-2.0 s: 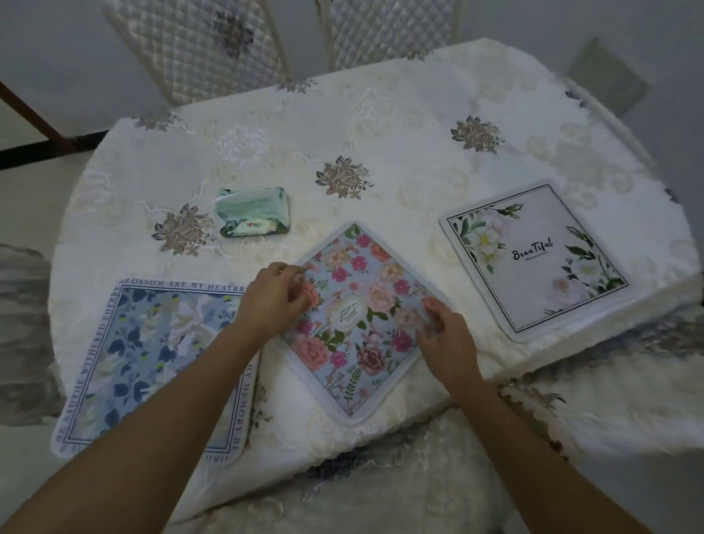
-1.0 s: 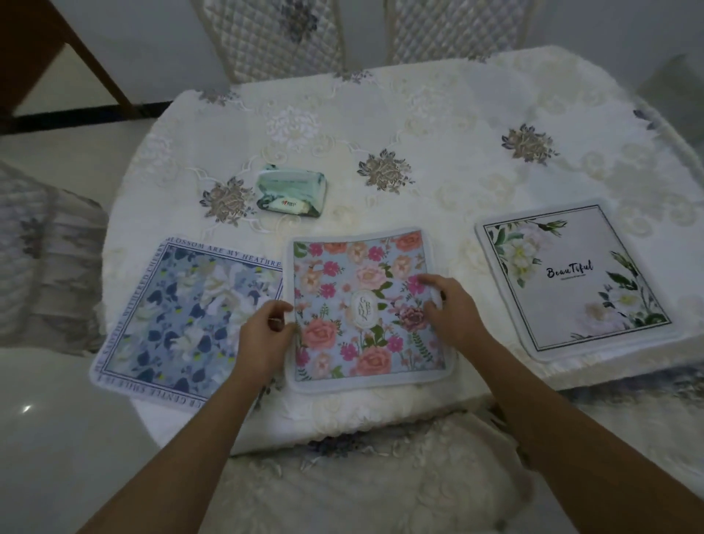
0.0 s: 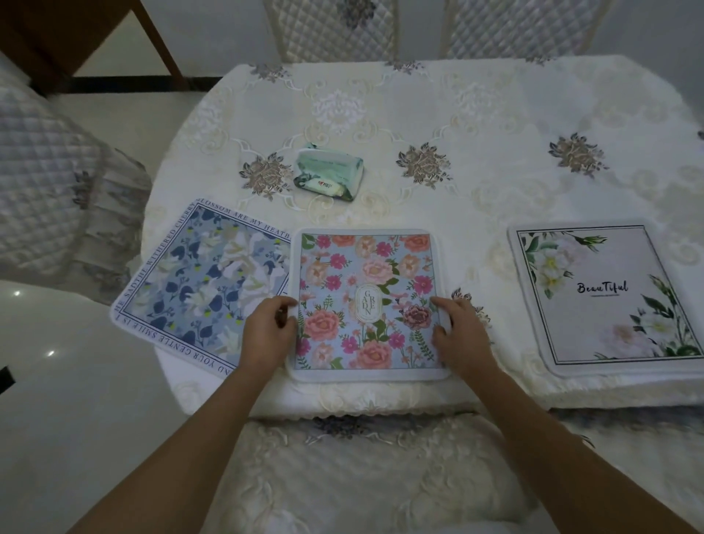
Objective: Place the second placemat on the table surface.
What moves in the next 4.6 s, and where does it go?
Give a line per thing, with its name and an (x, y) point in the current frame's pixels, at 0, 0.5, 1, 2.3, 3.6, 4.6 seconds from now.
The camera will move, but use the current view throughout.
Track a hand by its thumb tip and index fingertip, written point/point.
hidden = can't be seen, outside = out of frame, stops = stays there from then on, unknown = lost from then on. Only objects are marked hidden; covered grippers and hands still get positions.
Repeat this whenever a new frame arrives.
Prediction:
pink rose floral placemat: (368, 303) (384, 307) (386, 311) (380, 308) stops
blue floral placemat with lettered border: (213, 284) (213, 284) (213, 284) (211, 284) (189, 251) (190, 254)
left hand: (292, 318)/(295, 303) (309, 328)/(311, 310) (311, 329)/(313, 311) (191, 315)/(184, 306) (92, 269)/(85, 255) (244, 296)/(239, 286)
right hand: (438, 326)/(434, 299) (457, 332)/(453, 306) (458, 335)/(454, 309) (298, 273)/(293, 251) (257, 209)/(241, 208) (369, 286)/(372, 264)

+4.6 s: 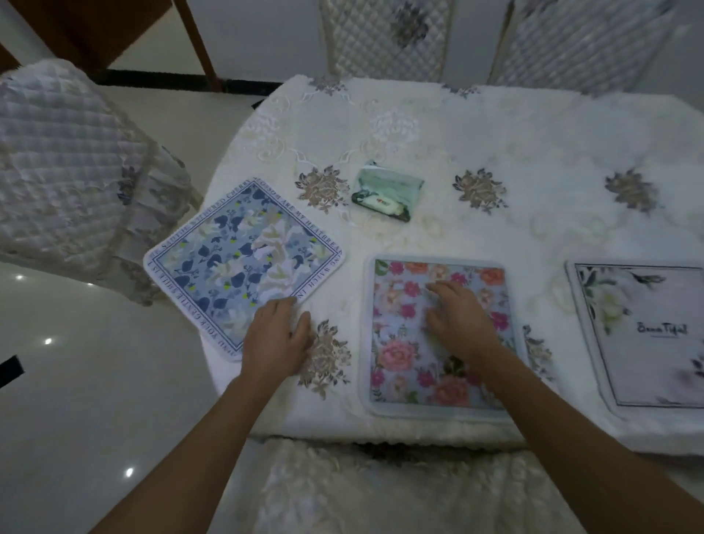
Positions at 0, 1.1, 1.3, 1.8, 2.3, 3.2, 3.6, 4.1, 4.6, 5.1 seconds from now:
pink rose floral placemat: (442, 335) (418, 332) stops
left hand: (304, 312)/(295, 300) (358, 319)/(343, 307) (369, 301)/(360, 286) (387, 285)/(379, 267) (408, 284)/(399, 265) (378, 285)/(366, 265) (375, 292)/(361, 276) (374, 384)/(359, 356) (419, 420)/(411, 401) (394, 429)/(387, 412)
right hand: (430, 311)/(430, 287) (473, 337)/(480, 313) (462, 313)/(466, 287) (437, 287)/(436, 262) (421, 279)/(415, 260) (449, 290)/(450, 262) (467, 310)/(471, 278) (486, 401)/(492, 360) (441, 430)/(426, 392) (485, 430)/(468, 393)

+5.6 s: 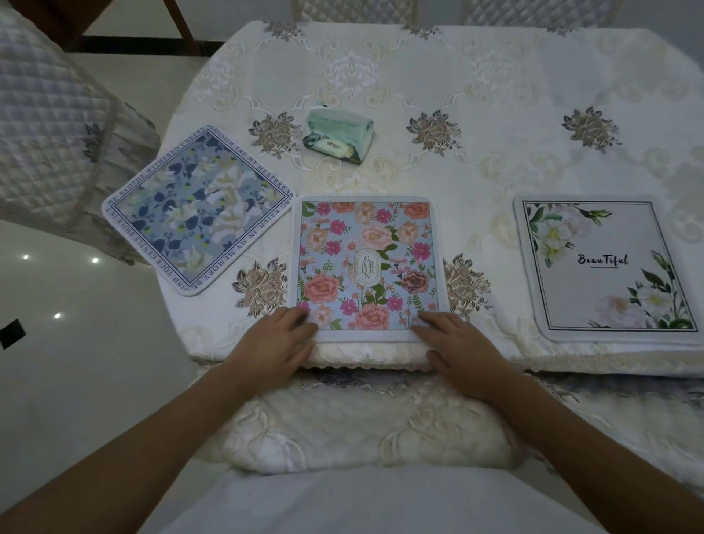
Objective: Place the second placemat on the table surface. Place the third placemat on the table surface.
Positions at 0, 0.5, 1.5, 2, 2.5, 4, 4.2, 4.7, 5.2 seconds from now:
left hand: (310, 344)/(311, 331) (310, 309)/(305, 290) (325, 225)/(319, 209) (313, 236)/(306, 221) (304, 287)/(301, 280) outside outside outside outside
right hand: (433, 353)/(416, 325) (429, 319)/(426, 285) (394, 224)/(398, 199) (405, 246)/(412, 222) (365, 283)/(372, 263) outside outside outside outside/(10, 188)

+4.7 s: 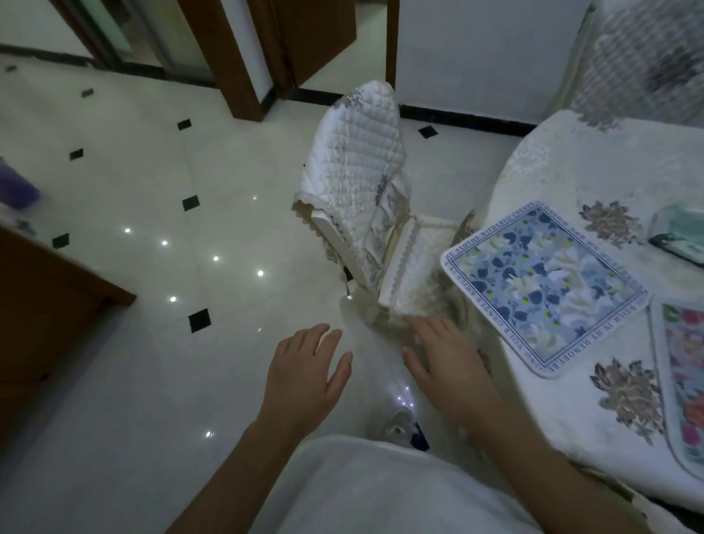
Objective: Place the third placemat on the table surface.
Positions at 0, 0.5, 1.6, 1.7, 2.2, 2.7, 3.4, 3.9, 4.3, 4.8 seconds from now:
blue floral placemat with lettered border: (544, 284) (544, 284) (544, 284) (541, 282) (516, 272) (461, 256) (354, 122) (183, 112) (209, 112) (259, 58)
left hand: (343, 353)/(334, 336) (370, 257)/(367, 250) (504, 245)/(501, 237) (502, 245)/(501, 235) (477, 225)/(490, 216) (437, 208)/(453, 201) (300, 97)/(305, 79) (126, 113)/(120, 92) (159, 98)/(160, 81) (215, 45)/(217, 30)
right hand: (407, 346)/(408, 324) (421, 263)/(428, 243) (592, 322)/(612, 318) (593, 322)/(615, 316) (561, 320)/(590, 314) (497, 306)/(528, 296) (404, 155)/(418, 127) (242, 117)/(234, 85) (253, 130)/(256, 102) (304, 72)/(304, 45)

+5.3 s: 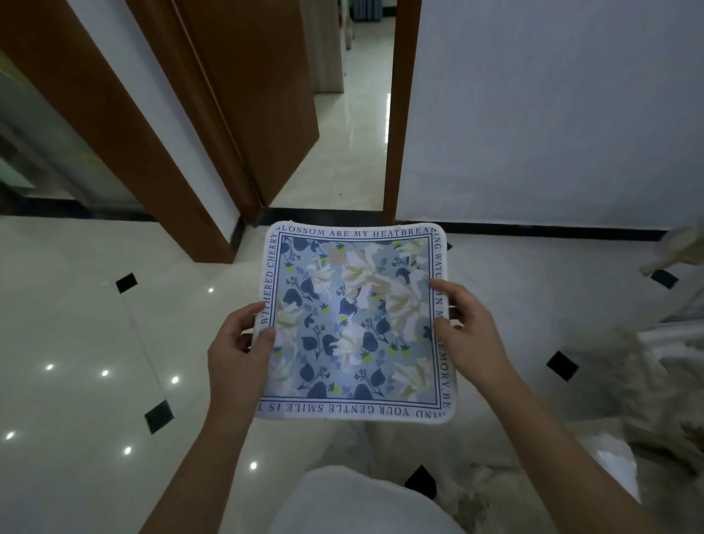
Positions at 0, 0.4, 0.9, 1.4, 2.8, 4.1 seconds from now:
blue floral placemat with lettered border: (353, 319) (440, 228) (554, 177) (607, 123) outside outside
left hand: (270, 328)/(266, 307) (375, 206)/(383, 188) (496, 150)/(507, 134) (550, 103)/(561, 89) outside outside
right hand: (439, 319)/(429, 284) (514, 260)/(521, 226) (616, 220)/(635, 188) (671, 153)/(687, 124) outside outside

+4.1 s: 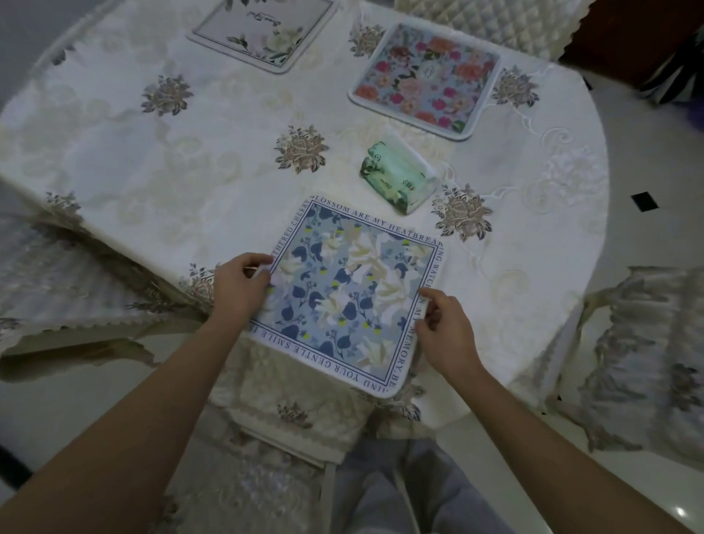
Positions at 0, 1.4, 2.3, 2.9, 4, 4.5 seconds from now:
blue floral placemat with lettered border: (345, 290) (352, 272) stops
left hand: (264, 270)/(271, 263) (366, 352)/(349, 334) (367, 230)/(368, 210) (342, 220)/(341, 209) (306, 258)/(301, 244) (301, 339)/(294, 319)
right hand: (419, 317)/(421, 290) (453, 355)/(445, 318) (374, 240)/(380, 211) (387, 245)/(391, 218) (422, 303)/(424, 279) (390, 357)/(381, 332)

